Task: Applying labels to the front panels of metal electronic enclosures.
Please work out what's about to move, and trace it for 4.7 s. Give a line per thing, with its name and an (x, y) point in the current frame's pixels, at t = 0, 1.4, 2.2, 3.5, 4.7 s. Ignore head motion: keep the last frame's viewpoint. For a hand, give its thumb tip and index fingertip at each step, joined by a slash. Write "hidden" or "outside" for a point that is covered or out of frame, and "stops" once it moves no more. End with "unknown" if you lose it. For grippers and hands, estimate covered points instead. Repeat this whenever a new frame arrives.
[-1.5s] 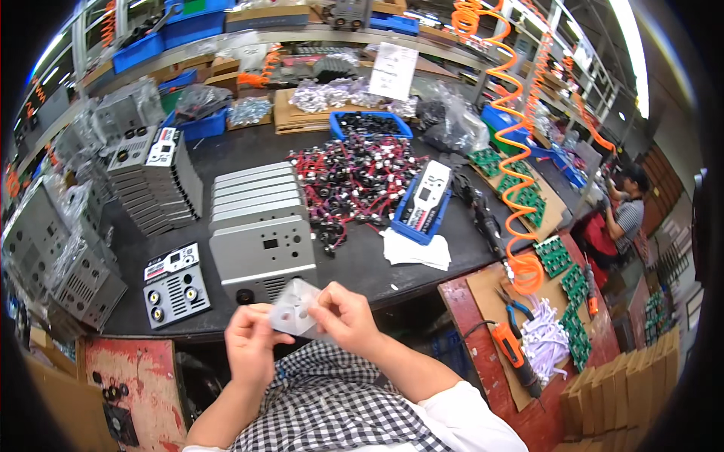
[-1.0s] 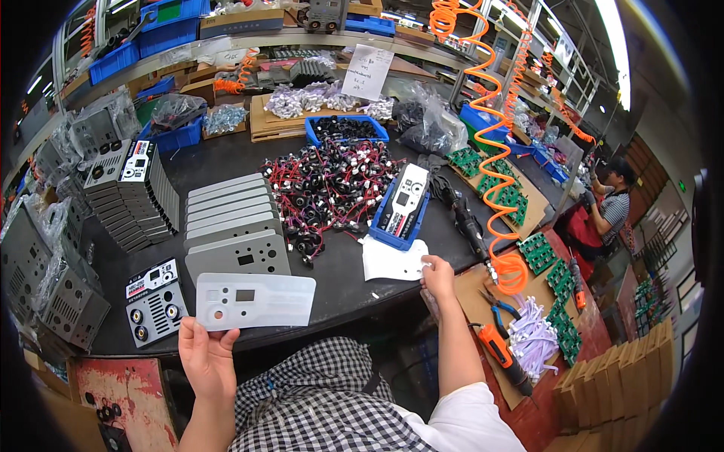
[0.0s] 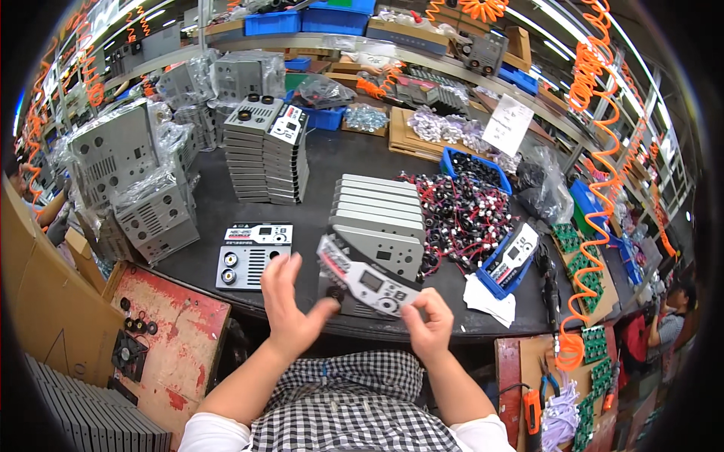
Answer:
black and white NBC-250 label: (368, 278) (373, 257) (372, 256) (259, 208) (266, 231)
gray metal front panel: (382, 260) (368, 276) (369, 275) (259, 242) (260, 256)
gray metal front panel: hidden hidden hidden (374, 254) (385, 268)
left hand: (335, 300)/(312, 267) (329, 252)/(319, 261) (325, 252)/(313, 262) (232, 219)/(232, 225) (327, 262)/(316, 275)
right hand: (401, 307)/(406, 309) (414, 270)/(418, 274) (410, 267)/(413, 273) (401, 275)/(417, 265) (422, 277)/(435, 269)

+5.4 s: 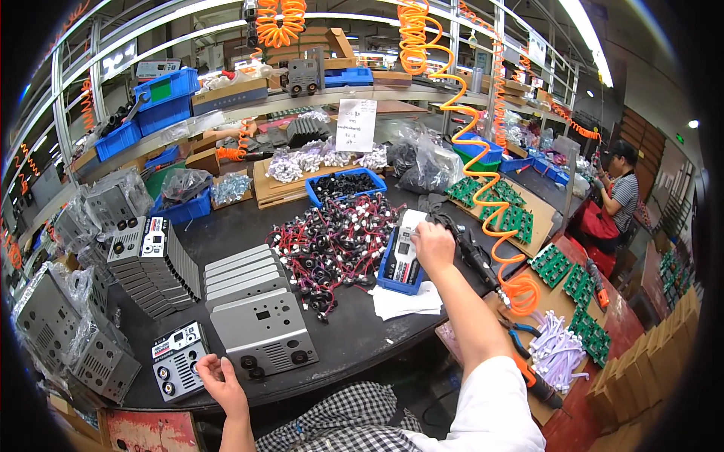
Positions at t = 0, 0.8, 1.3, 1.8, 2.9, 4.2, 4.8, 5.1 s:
black and white NBC-250 label: (404, 249) (303, 343) (299, 341) (256, 344) (269, 362) (267, 317) stops
white label backing paper: hidden hidden hidden (330, 324) (407, 299) stops
left hand: (224, 360)/(217, 356) (256, 419)/(281, 357) (264, 414)/(282, 356) (214, 361)/(220, 362) (288, 409)/(271, 401) (230, 332)/(228, 343) (227, 332)/(223, 346) (227, 332)/(223, 346)
right hand: (413, 241)/(419, 233) (281, 381)/(287, 380) (281, 383)/(288, 380) (363, 328)/(364, 329) (284, 407)/(288, 398) (307, 312)/(316, 315) (300, 314)/(309, 317) (300, 313)/(309, 317)

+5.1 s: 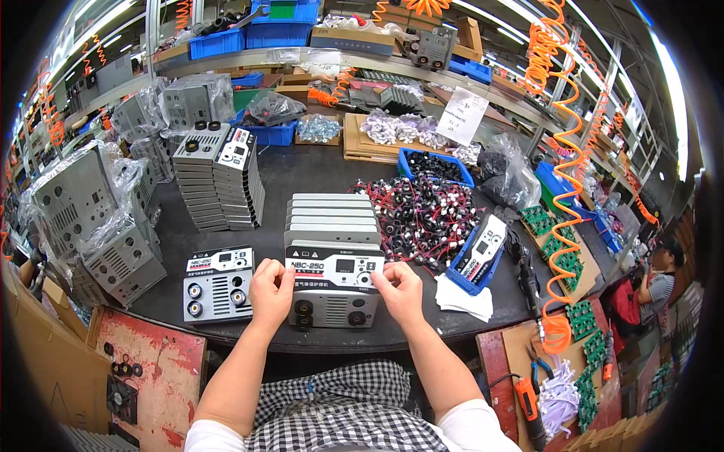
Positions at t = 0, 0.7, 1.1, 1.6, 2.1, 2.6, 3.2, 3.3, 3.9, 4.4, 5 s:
black and white NBC-250 label: (335, 268) (342, 275) (245, 248) (226, 255) (217, 257) stops
black and white NBC-250 label: (481, 249) (481, 249) (481, 249) (481, 249) (481, 249) (481, 249) (478, 249) (480, 249) (443, 268) (401, 309) (398, 307)
gray metal front panel: (334, 290) (339, 296) (246, 282) (227, 283) (216, 284) stops
gray metal front panel: hidden hidden (337, 260) (337, 260) (337, 260) (334, 277) stops
left hand: (291, 269)/(280, 282) (301, 282)/(286, 291) (207, 264)/(209, 272) (212, 269)/(188, 253) (272, 266)/(258, 248) (299, 278)/(288, 290) (296, 292)/(287, 282) (291, 292)/(279, 283) (341, 332)/(341, 308) (342, 379)/(363, 316) (348, 379)/(369, 317)
right hand: (375, 275)/(381, 283) (378, 286)/(395, 295) (358, 291)/(370, 283) (364, 285)/(374, 275) (373, 271)/(385, 264) (374, 289)/(380, 283) (487, 254)/(502, 234) (488, 251)/(501, 234) (452, 278)/(456, 280) (345, 347)/(353, 343) (350, 349)/(358, 349)

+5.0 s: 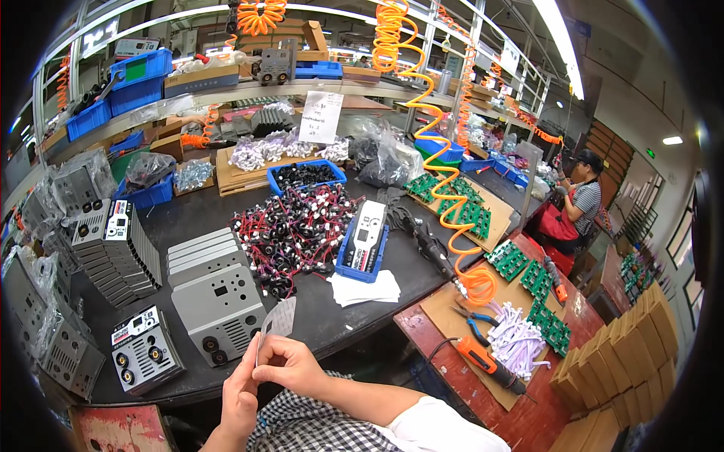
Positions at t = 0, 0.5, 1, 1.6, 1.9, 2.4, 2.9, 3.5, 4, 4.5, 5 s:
black and white NBC-250 label: (276, 321) (286, 335) (261, 338) (219, 321) (209, 323) (214, 324) (225, 314) (227, 297) (224, 296) (222, 297) (229, 307)
gray metal front panel: (221, 313) (221, 313) (221, 313) (221, 313) (221, 313) (221, 313) (221, 313) (225, 319) (224, 317) (224, 317) (229, 327)
left hand: (239, 397)/(257, 338) (256, 368)/(257, 348) (244, 355)/(249, 364) (172, 348)/(180, 344) (173, 361)/(182, 355) (253, 380)/(236, 377) (184, 323)/(185, 324) (191, 311)/(191, 316) (190, 311)/(190, 318) (188, 312)/(189, 320) (200, 324)/(185, 325)
right hand: (253, 371)/(262, 369) (262, 369)/(269, 367) (255, 362)/(269, 351) (393, 299)/(386, 288) (392, 287)/(392, 281) (246, 374)/(246, 365) (267, 312)/(267, 314) (264, 290)/(269, 292) (260, 289)/(266, 292) (256, 288)/(264, 294) (263, 299)/(278, 301)

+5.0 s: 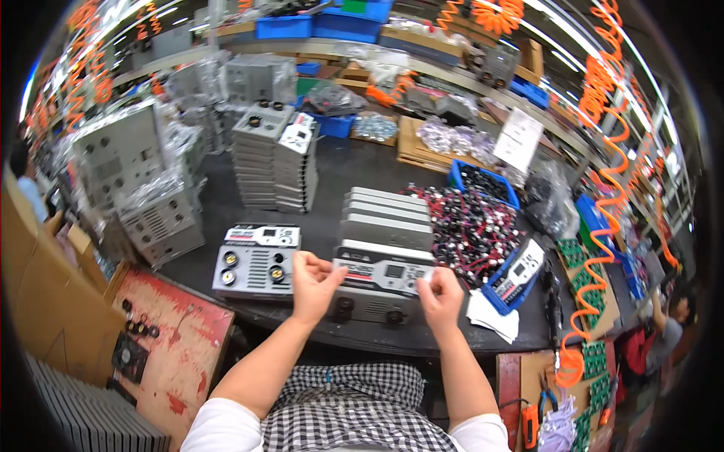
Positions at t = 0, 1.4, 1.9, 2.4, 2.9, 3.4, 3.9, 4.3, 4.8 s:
black and white NBC-250 label: (384, 271) (253, 228) (260, 230) stops
black and white NBC-250 label: (518, 271) (517, 270) (516, 271) (440, 318) (423, 311) (421, 312) (417, 328) (363, 274) (378, 279)
gray metal front panel: (379, 290) (250, 254) (256, 256) stops
white label backing paper: hidden hidden hidden hidden hidden hidden (391, 328) (486, 314) (489, 314)
left hand: (345, 271)/(327, 263) (235, 241)/(226, 226) (308, 287)/(306, 276) (417, 386)/(423, 328) (384, 393)/(384, 317) (385, 381)/(388, 313) (371, 321)/(370, 330) (303, 277)/(311, 273) (328, 303)/(334, 301)
right hand: (420, 281)/(433, 290) (520, 276)/(539, 254) (528, 269)/(540, 259) (403, 348)/(412, 333) (374, 343)/(386, 340) (374, 340)/(382, 343) (400, 341)/(405, 345) (498, 335)/(495, 323) (514, 328)/(520, 320)

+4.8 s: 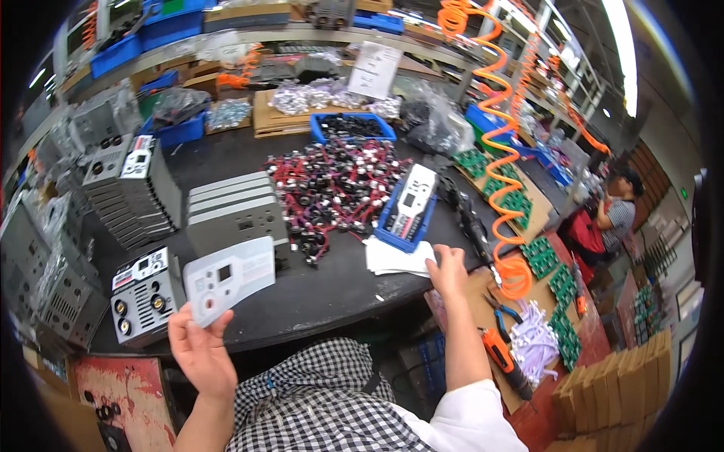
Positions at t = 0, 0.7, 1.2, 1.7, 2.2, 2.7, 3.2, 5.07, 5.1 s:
black and white NBC-250 label: (230, 278) (247, 278) (248, 237) (247, 232) (244, 232) (242, 241) (166, 237) (129, 268) (129, 268)
gray metal front panel: (238, 232) (238, 232) (253, 254) (251, 249) (248, 249) (244, 255) (174, 274) (133, 295) (133, 295)
left hand: (194, 321)/(200, 316) (218, 290)/(195, 272) (211, 250)/(210, 253) (211, 246)/(210, 251) (208, 246)/(207, 252) (210, 251)/(195, 253) (141, 255)/(134, 256) (241, 312)/(241, 311) (240, 312)/(240, 310)
right hand: (432, 262)/(436, 252) (303, 296)/(306, 293) (297, 236)/(302, 237) (294, 229)/(299, 230) (288, 227)/(293, 229) (287, 238)/(298, 242) (274, 277)/(278, 268) (438, 179)/(446, 183) (439, 180)/(446, 185)

